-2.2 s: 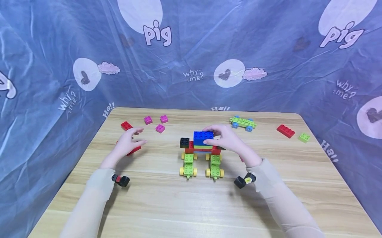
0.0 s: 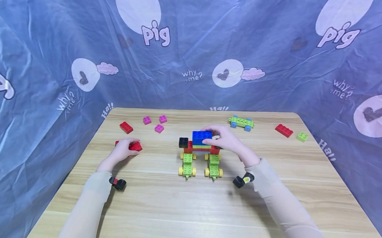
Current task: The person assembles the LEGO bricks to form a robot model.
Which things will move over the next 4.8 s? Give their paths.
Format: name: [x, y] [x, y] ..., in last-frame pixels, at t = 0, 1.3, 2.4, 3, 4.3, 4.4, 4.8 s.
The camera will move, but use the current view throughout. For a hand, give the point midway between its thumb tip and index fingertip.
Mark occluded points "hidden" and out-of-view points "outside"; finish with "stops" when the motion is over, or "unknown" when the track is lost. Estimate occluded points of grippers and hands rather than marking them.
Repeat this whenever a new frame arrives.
red 2x4 brick: [135, 146] [161, 132] [190, 130] [192, 132] stops
left hand: [140, 147] [169, 132] [199, 130] [202, 132] stops

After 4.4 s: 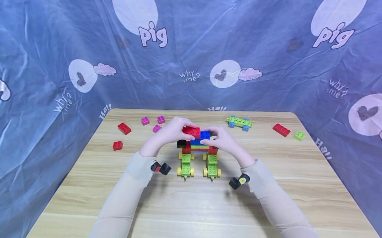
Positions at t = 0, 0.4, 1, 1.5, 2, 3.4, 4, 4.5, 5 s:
right hand: [204, 137] [204, 137] [204, 136] [204, 137] [204, 137] [238, 129] [266, 130] [278, 131] [285, 128]

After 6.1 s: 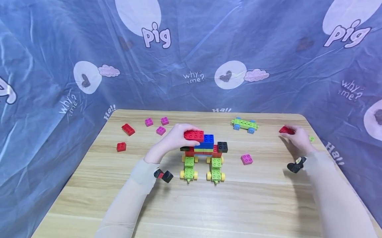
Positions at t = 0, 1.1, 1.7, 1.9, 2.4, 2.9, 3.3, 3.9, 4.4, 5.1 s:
red 2x4 brick: [287, 130] [284, 134] [282, 134] [280, 134] [269, 126] [245, 121] [228, 124] [215, 133] [213, 135] [213, 136]
right hand: [289, 130] [288, 133] [286, 134] [284, 133] [272, 126] [247, 121] [230, 124] [215, 133] [213, 136] [212, 136]

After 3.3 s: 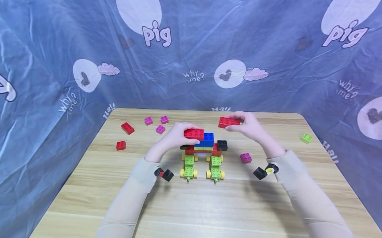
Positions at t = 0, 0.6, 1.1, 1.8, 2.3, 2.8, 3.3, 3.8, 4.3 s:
red 2x4 brick: [229, 122] [216, 131] stops
right hand: [230, 123] [216, 131] [213, 134] stops

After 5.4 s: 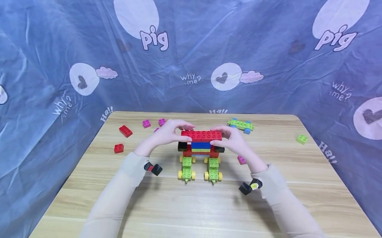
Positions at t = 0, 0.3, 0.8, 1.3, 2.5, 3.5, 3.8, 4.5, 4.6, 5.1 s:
left hand: [196, 133] [182, 123] [152, 112] [136, 120] [130, 131] [133, 132] [133, 132] [136, 135] [136, 135] [133, 133]

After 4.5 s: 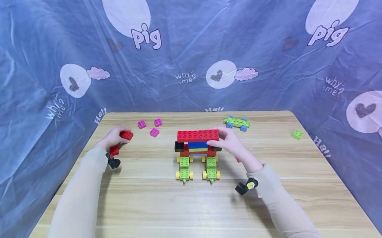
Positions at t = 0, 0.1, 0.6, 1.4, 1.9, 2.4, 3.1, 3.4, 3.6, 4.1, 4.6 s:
red 2x4 brick: [126, 135] [126, 135] [125, 134] [134, 121] [158, 118] [180, 120] [195, 129] [196, 131] stops
left hand: [131, 136] [131, 136] [128, 134] [138, 121] [163, 118] [186, 120] [203, 130] [204, 131] stops

